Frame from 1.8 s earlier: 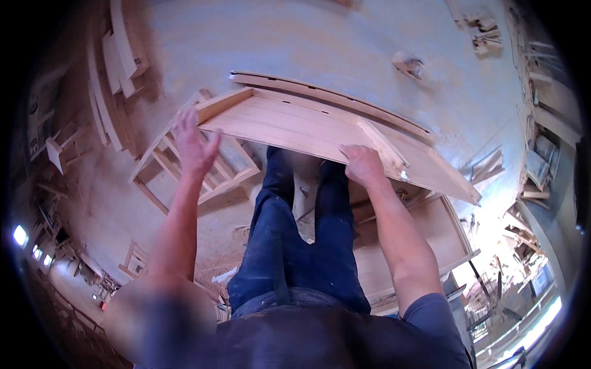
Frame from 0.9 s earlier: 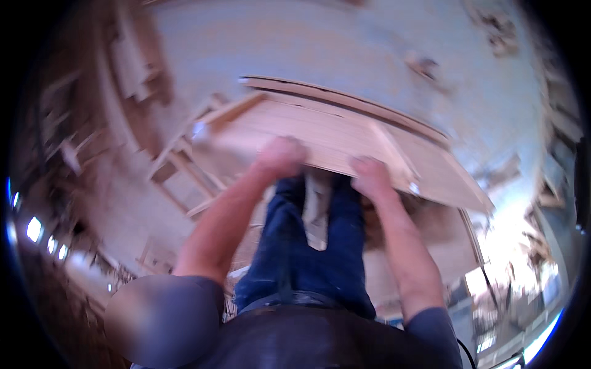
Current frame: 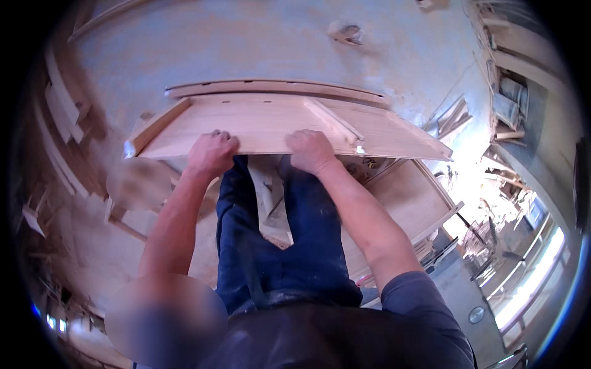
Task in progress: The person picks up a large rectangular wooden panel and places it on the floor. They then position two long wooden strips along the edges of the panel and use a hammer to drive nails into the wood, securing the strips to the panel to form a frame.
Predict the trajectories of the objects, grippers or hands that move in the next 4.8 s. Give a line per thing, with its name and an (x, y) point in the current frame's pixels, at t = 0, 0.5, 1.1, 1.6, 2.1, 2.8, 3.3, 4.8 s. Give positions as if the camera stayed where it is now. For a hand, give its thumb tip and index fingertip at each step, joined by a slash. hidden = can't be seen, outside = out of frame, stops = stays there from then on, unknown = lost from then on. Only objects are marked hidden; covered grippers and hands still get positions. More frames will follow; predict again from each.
large framed wooden panel: (295, 125) (322, 133) (320, 120) (328, 97) (349, 129) (355, 127) (342, 144) (333, 153)
wooden-handled hatchet hammer: hidden hidden hidden (332, 168) (330, 167) (424, 156) (426, 168) (394, 140)
left hand: (227, 153)/(229, 150) (214, 149)/(218, 143) (232, 133)/(220, 122) (282, 102)/(280, 76) (332, 135)/(330, 102) (323, 132)/(318, 120) (336, 138)/(328, 124) (327, 143)/(329, 130)
right hand: (295, 149)/(293, 147) (281, 156)/(281, 151) (375, 188)/(377, 185) (323, 180)/(322, 179) (316, 173)/(317, 172) (416, 160)/(417, 162) (415, 168)/(419, 167) (395, 169)/(398, 163)

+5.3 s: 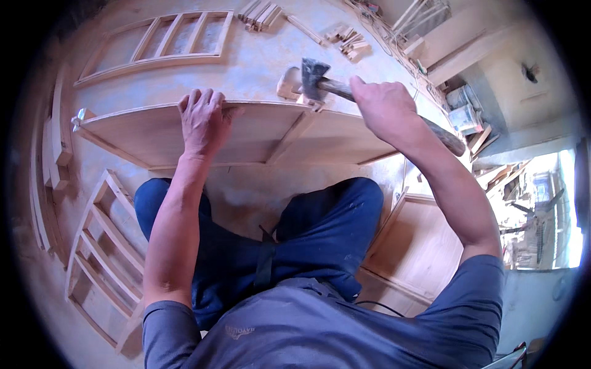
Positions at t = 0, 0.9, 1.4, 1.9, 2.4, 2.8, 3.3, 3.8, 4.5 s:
large framed wooden panel: (282, 135) (276, 131) (289, 133) (298, 134) (295, 137) (292, 134) (275, 146) (277, 190) (270, 188)
wooden-handled hatchet hammer: (356, 95) (336, 89) (397, 136) (391, 129) (379, 135) (371, 181) hidden hidden hidden
left hand: (239, 109)/(222, 101) (247, 109)/(231, 101) (241, 109)/(226, 103) (241, 110)/(225, 103) (241, 109)/(224, 105) (235, 102)/(215, 88) (201, 122)/(196, 112) (202, 144)/(194, 138) (197, 141)/(193, 131)
right hand: (370, 98)/(365, 91) (333, 85)/(328, 81) (374, 136)/(384, 137) (387, 133)/(398, 126) (379, 144)/(386, 134) (367, 185)/(373, 178) (313, 236)/(312, 239) (312, 216)/(312, 221) (312, 213)/(312, 218)

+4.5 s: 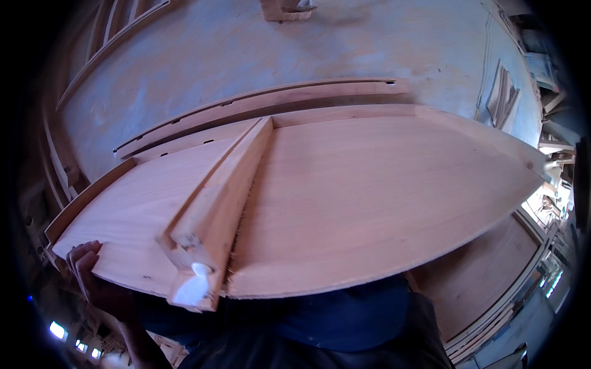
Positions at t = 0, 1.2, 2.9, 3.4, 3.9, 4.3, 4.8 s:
large framed wooden panel: (263, 194) (349, 158) (330, 156) (210, 179) (256, 249) (258, 236) (269, 229)
wooden-handled hatchet hammer: hidden (416, 231) (519, 167) (526, 175) (507, 179) (506, 173) (513, 180)
left hand: (109, 252)/(96, 252) (390, 147)/(358, 111) (385, 131)/(347, 112) (416, 165)/(380, 130) (384, 190)/(397, 45) (258, 205)/(150, 88) (270, 157)/(139, 86)
right hand: (334, 207)/(334, 213) (415, 226)/(414, 228) (516, 190)/(524, 177) (515, 193)/(532, 174) (497, 198)/(513, 180) (502, 199)/(510, 185) (508, 205)/(519, 186)

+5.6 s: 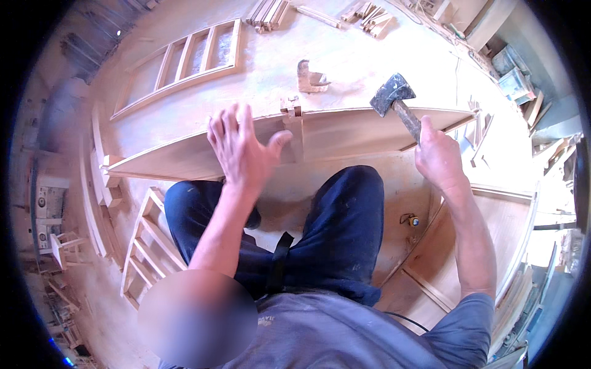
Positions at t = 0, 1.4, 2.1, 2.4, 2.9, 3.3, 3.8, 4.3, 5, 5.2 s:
large framed wooden panel: (295, 138) (295, 145) (278, 141) (287, 149) (287, 149) (319, 189) (332, 180) (331, 183) (329, 186) (334, 191)
wooden-handled hatchet hammer: (414, 126) (281, 85) (306, 84) (312, 96) (338, 151) (416, 192) (357, 276) (291, 281) (266, 296) (267, 287)
left hand: (290, 139)/(255, 104) (376, 130)/(384, 111) (347, 155)/(349, 138) (289, 169)/(272, 147) (257, 107)/(251, 110) (362, 203)/(315, 182) (342, 197)/(330, 176) (331, 185)/(332, 168) (327, 184)/(324, 168) (331, 184)/(326, 170)
right hand: (423, 144)/(426, 128) (293, 81)/(287, 75) (321, 92)/(315, 90) (326, 104)/(318, 101) (365, 161)/(354, 151) (396, 204)/(405, 192) (358, 293)/(363, 278) (293, 298)/(295, 276) (252, 283)/(258, 250) (251, 252)/(269, 211)

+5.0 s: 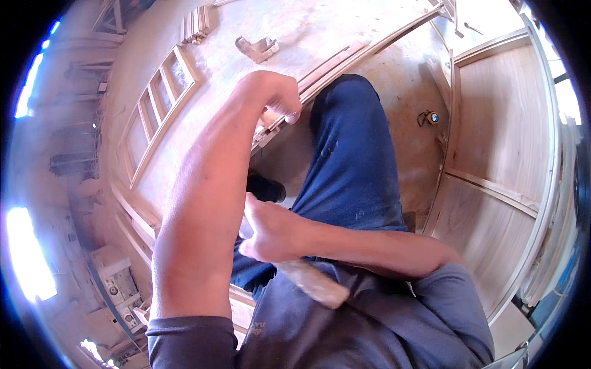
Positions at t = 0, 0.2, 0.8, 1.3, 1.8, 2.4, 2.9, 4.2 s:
large framed wooden panel: (286, 120) (288, 121) (291, 116) (264, 114) (241, 107) (237, 108) (234, 125) (210, 133)
wooden-handled hatchet hammer: (272, 254) (267, 244) (266, 236) (242, 160) (311, 80) (296, 54) (263, 61) (120, 210)
left hand: (286, 120)/(282, 108) (288, 117)/(282, 109) (287, 115)/(288, 106) (202, 141)/(183, 124) (197, 131)/(192, 146) (195, 118)/(191, 134) (206, 115)/(210, 123) (201, 101)/(205, 98)
right hand: (249, 244)/(248, 212) (231, 214)/(238, 171) (233, 197)/(242, 153) (245, 184)/(231, 126) (290, 84)/(303, 82) (281, 59)/(293, 44) (247, 74)/(249, 57) (121, 213)/(124, 215)

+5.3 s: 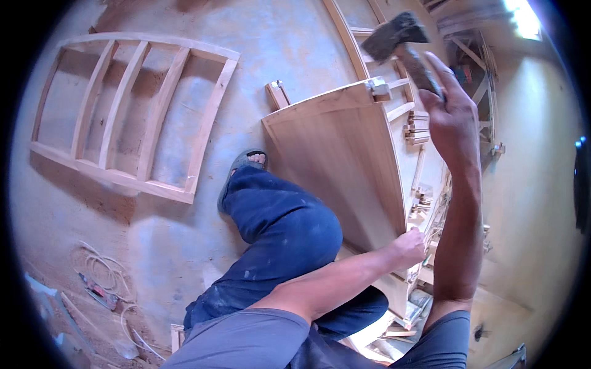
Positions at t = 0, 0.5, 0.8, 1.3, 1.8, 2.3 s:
large framed wooden panel: (351, 189) (367, 198) (371, 203) (372, 206) (369, 210) (374, 217)
wooden-handled hatchet hammer: (423, 78) (425, 211) (429, 221) (416, 203) (401, 198) (431, 176)
left hand: (408, 254)/(408, 253) (342, 126)/(341, 61) (361, 116)/(364, 85) (360, 115)/(360, 92) (367, 117)/(356, 76) (388, 123)/(361, 86)
right hand: (428, 89)/(430, 59) (426, 205)/(423, 198) (424, 227)/(430, 207) (399, 216)/(424, 181) (389, 217)/(413, 182) (426, 193)/(443, 152)

